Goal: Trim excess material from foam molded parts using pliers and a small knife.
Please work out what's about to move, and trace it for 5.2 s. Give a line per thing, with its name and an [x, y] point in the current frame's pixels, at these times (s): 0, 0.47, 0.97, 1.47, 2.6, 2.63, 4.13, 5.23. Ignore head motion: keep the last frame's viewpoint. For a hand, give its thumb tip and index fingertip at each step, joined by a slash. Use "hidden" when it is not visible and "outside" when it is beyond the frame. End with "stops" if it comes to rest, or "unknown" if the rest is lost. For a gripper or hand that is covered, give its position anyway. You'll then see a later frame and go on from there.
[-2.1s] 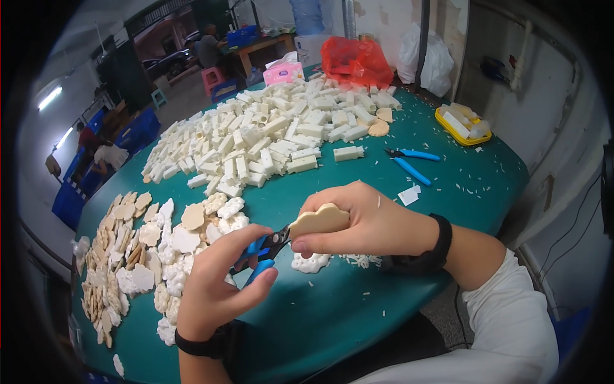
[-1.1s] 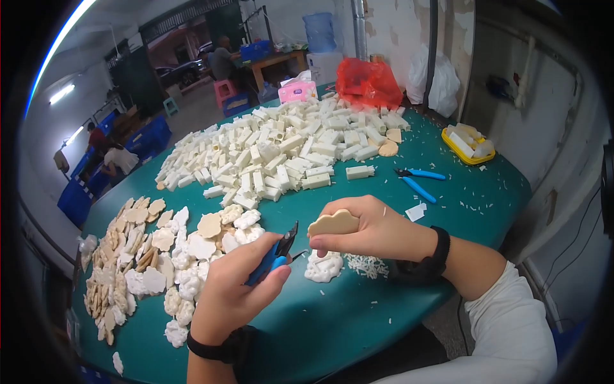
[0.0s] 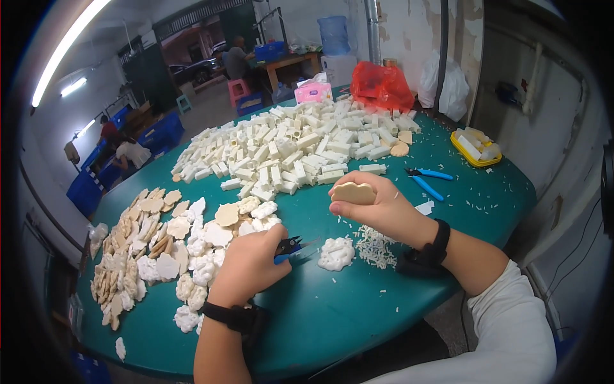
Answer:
beige flower-shaped foam part: [354, 193] [349, 231] [344, 236] [346, 225] [363, 273] [363, 276] [351, 258] [343, 230]
blue-handled cutting pliers: [284, 251] [291, 243] [281, 237] [263, 239] [294, 274] [295, 273] [293, 276] [285, 275]
small blue-handled knife: [296, 253] [289, 239] [296, 228] [301, 205] [335, 282] [336, 283] [333, 293] [333, 293]
left hand: [284, 261]/[280, 241] [294, 230]/[282, 216] [266, 207]/[278, 217] [255, 212]/[271, 213] [296, 298]/[277, 278] [297, 298]/[277, 281] [299, 299]/[275, 287] [287, 295]/[272, 279]
right hand: [332, 209]/[333, 196] [334, 254]/[319, 247] [330, 262]/[314, 259] [327, 247]/[314, 240] [361, 280]/[351, 280] [363, 283]/[353, 283] [327, 244]/[341, 273] [336, 218]/[324, 221]

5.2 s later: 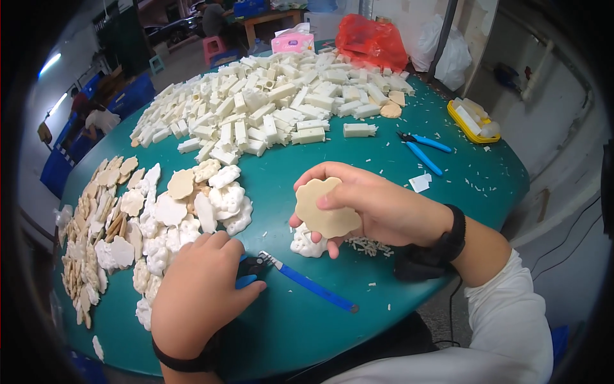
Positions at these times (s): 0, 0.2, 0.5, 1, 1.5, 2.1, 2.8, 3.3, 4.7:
beige flower-shaped foam part: [326, 207] [331, 199] [330, 192] [334, 185] [325, 204] [329, 211] [331, 206] [330, 206] [332, 220]
blue-handled cutting pliers: [248, 271] [256, 264] [201, 249] stops
small blue-handled knife: [310, 285] [310, 285] [319, 290] [268, 240] [268, 213] [281, 230] [303, 235] [296, 231] [291, 238]
left hand: [255, 287]/[235, 267] [260, 273]/[255, 247] [292, 289]/[297, 280] [273, 259]/[265, 252] [259, 237]/[259, 200] [276, 233]/[275, 265] [299, 235]/[293, 281] [292, 235]/[290, 274] [288, 242]/[273, 281]
right hand: [318, 192]/[300, 193] [324, 162]/[304, 179] [327, 144]/[304, 175] [340, 132]/[308, 166] [340, 148]/[284, 178] [348, 152]/[280, 180] [354, 153]/[285, 172] [350, 153]/[286, 172] [332, 173]/[290, 207]

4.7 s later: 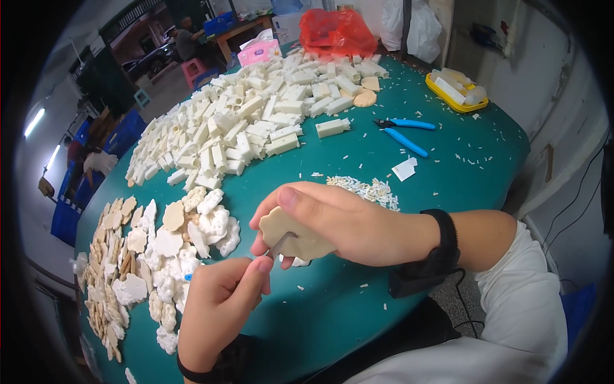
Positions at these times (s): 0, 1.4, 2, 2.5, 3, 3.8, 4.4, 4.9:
beige flower-shaped foam part: [296, 235] [298, 244] [298, 245] [296, 248] [305, 206] [309, 189] [310, 190] [297, 221]
blue-handled cutting pliers: [189, 277] [189, 277] [189, 277] [189, 277] [189, 277] [236, 290] [234, 271] [252, 258]
small blue-handled knife: [271, 253] [274, 256] [270, 261] [276, 259] [200, 224] [252, 244] stops
left hand: [266, 259]/[261, 296] [274, 265]/[264, 293] [265, 267]/[257, 295] [272, 266]/[264, 295] [208, 228]/[221, 236] [253, 291]/[245, 251] [245, 284]/[230, 266] [263, 266]/[243, 220]
right hand: [281, 190]/[256, 227] [283, 202]/[264, 241] [281, 202]/[261, 239] [280, 207]/[261, 243] [291, 200]/[268, 196] [310, 198]/[274, 159] [314, 150]/[273, 155] [300, 173]/[259, 183]

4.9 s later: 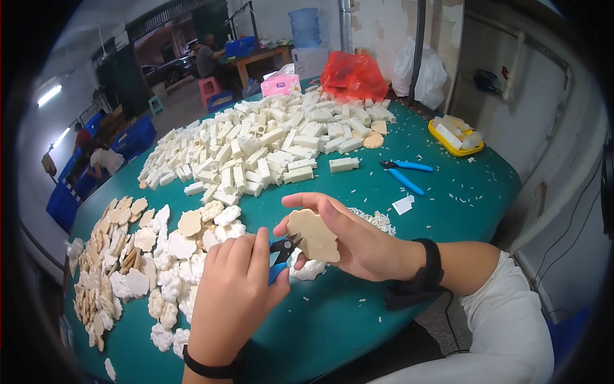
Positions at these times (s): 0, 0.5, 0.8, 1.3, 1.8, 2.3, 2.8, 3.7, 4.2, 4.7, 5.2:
left hand: [275, 275]/[266, 231] [282, 274]/[268, 235] [280, 272]/[268, 235] [279, 275]/[270, 237] [283, 275]/[270, 243] [278, 274]/[268, 239] [278, 275]/[267, 240] [276, 282]/[265, 253] [281, 279]/[267, 253] stops
right hand: [324, 196]/[282, 202] [328, 193]/[281, 204] [329, 192]/[284, 205] [329, 193]/[282, 207] [328, 193]/[283, 208] [325, 189]/[283, 209] [324, 195]/[280, 215] stops

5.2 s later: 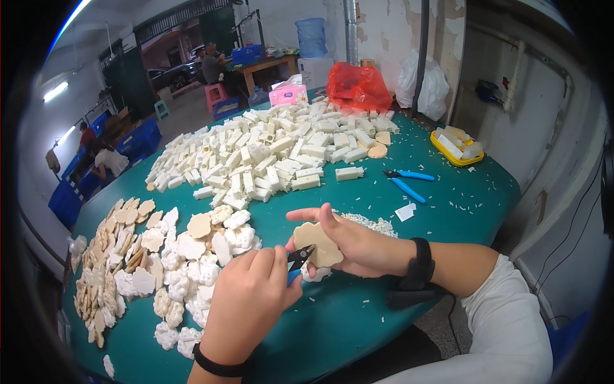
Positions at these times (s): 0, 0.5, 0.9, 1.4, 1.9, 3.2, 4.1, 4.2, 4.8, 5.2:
beige flower-shaped foam part: [318, 245] [317, 244] [317, 244] [319, 244] [319, 242] [320, 250] [321, 255] [321, 255] [323, 257] [317, 242]
blue-handled cutting pliers: [296, 262] [296, 263] [295, 261] [296, 260] [281, 251] [291, 265] [294, 265] [295, 266] [297, 268] [226, 228]
left hand: [292, 283]/[280, 253] [291, 284]/[280, 254] [289, 283]/[280, 256] [292, 278]/[280, 263] [284, 271]/[265, 247] [291, 283]/[285, 255] [290, 284]/[284, 258] [290, 284]/[284, 258] [290, 287]/[285, 259] [237, 236]/[220, 216]

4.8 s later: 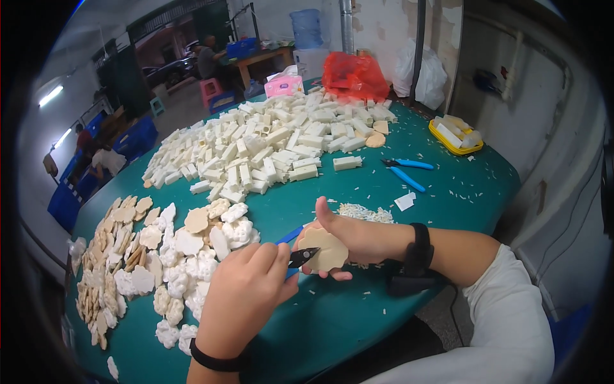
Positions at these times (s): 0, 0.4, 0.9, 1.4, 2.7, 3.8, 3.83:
beige flower-shaped foam part: [322, 250] [316, 235] [324, 198] hidden [359, 133] hidden hidden
blue-handled cutting pliers: [296, 261] [222, 223] [250, 250] [233, 229] [200, 223] [221, 195] [222, 194]
left hand: [290, 281]/[284, 253] [234, 231]/[217, 211] [255, 262]/[249, 238] [244, 238]/[235, 219] [213, 216]/[205, 209] [229, 195]/[234, 186] [223, 192]/[231, 183]
right hand: [321, 196]/[297, 260] [304, 229]/[290, 224] [321, 200]/[305, 176] [328, 222]/[319, 216] [362, 154]/[360, 149] outside/[117, 349] [138, 341]/[126, 316]

